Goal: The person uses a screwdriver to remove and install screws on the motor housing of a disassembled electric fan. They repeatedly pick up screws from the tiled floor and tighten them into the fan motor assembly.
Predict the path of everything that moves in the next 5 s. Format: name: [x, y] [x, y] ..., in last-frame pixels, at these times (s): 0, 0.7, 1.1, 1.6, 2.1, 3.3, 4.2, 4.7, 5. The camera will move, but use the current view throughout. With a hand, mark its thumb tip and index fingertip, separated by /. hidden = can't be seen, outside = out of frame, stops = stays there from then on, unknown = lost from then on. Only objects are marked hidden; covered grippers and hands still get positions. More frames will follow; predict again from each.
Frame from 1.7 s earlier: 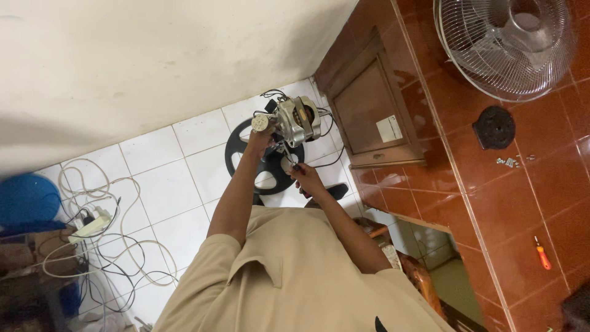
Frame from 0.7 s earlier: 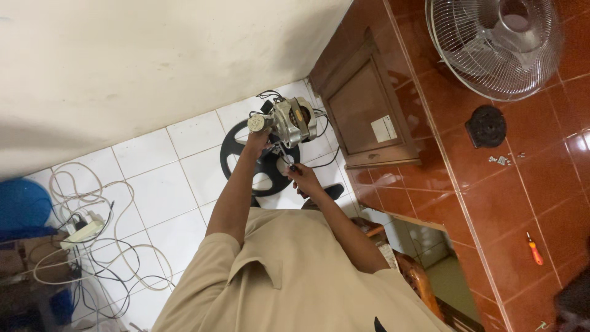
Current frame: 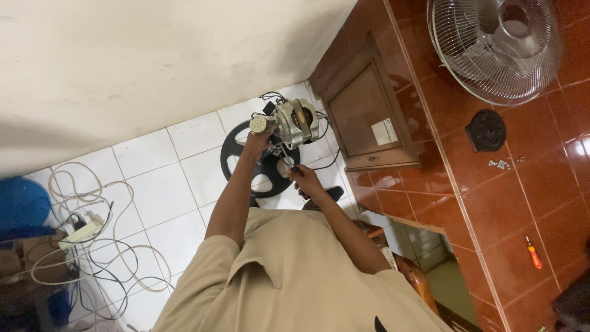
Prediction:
left hand: [273, 129]/[274, 126] [273, 129]/[276, 124] [270, 125]/[273, 123] [271, 129]/[273, 125] [267, 130]/[269, 125] [273, 143]/[273, 130] [267, 131]/[271, 126] stops

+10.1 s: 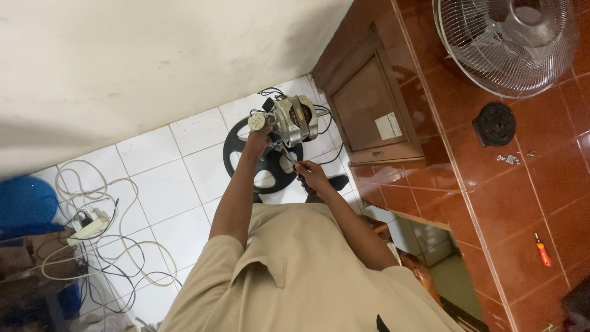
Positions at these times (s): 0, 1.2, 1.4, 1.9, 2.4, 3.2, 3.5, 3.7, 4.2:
left hand: [272, 126]/[274, 121] [271, 123]/[275, 120] [271, 123]/[273, 121] [263, 123]/[265, 118] [263, 126]/[265, 120] [282, 141]/[272, 127] stops

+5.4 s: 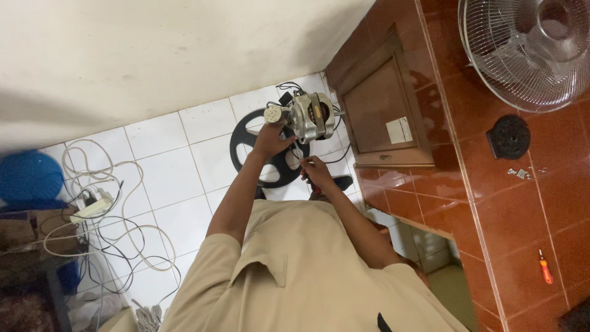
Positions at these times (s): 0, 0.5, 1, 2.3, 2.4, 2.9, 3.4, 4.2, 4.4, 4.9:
red and black screwdriver: [307, 167] [308, 167] [308, 167] [295, 157] [294, 156] [290, 160] stops
left hand: [295, 139]/[287, 123] [295, 139]/[286, 123] [294, 140]/[286, 123] [289, 129]/[284, 120] [285, 124]/[284, 119] [283, 123]/[285, 120] [285, 122]/[288, 126] [287, 122]/[288, 123] [285, 122]/[288, 123] [282, 120]/[284, 117]
right hand: [300, 160]/[302, 164] [300, 165]/[302, 167] [300, 155]/[302, 161] [293, 137]/[293, 143] [292, 137]/[291, 144] [292, 135]/[291, 139] stops

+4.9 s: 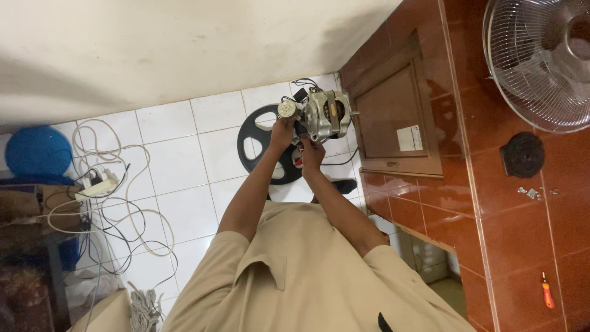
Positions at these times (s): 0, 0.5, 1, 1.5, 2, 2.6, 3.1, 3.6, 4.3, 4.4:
red and black screwdriver: [299, 160] [299, 159] [299, 161] [301, 164] [304, 174] [301, 167] [298, 164] [300, 162] [304, 158] [303, 157]
left hand: [292, 118]/[295, 115] [280, 120]/[281, 129] [282, 124]/[283, 136] [280, 124]/[283, 136] [283, 127]/[285, 135] [287, 133]/[288, 136] [278, 128]/[284, 134] [279, 124]/[283, 131] [298, 139]/[299, 132] [287, 136]/[291, 128]
right hand: [303, 136]/[304, 138] [305, 137]/[305, 136] [305, 138]/[305, 137] [304, 141]/[305, 140] [308, 154]/[309, 153] [302, 149]/[305, 148] [297, 143]/[300, 143] [296, 138]/[297, 138] [308, 135]/[306, 137] [308, 135]/[305, 137]

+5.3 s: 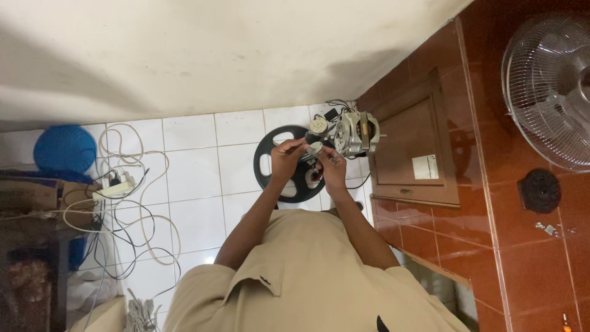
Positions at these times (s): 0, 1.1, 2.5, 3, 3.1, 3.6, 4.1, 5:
red and black screwdriver: [318, 172] [327, 171] [328, 176] [322, 182] stops
small gray metal bracket: [315, 148] [322, 151] [326, 160] [326, 157] [325, 157] [326, 158] [324, 160] [320, 157]
left hand: [305, 146]/[305, 140] [313, 146]/[313, 141] [318, 157]/[320, 149] [319, 153]/[318, 150] [317, 153]/[319, 149] [319, 152]/[320, 147] [317, 154]/[316, 145] [311, 154]/[314, 146]
right hand: [320, 152]/[319, 149] [326, 157]/[327, 153] [336, 157]/[327, 165] [333, 157]/[326, 166] [333, 156]/[326, 165] [335, 157]/[327, 164] [335, 157]/[327, 164] [329, 161]/[324, 159]

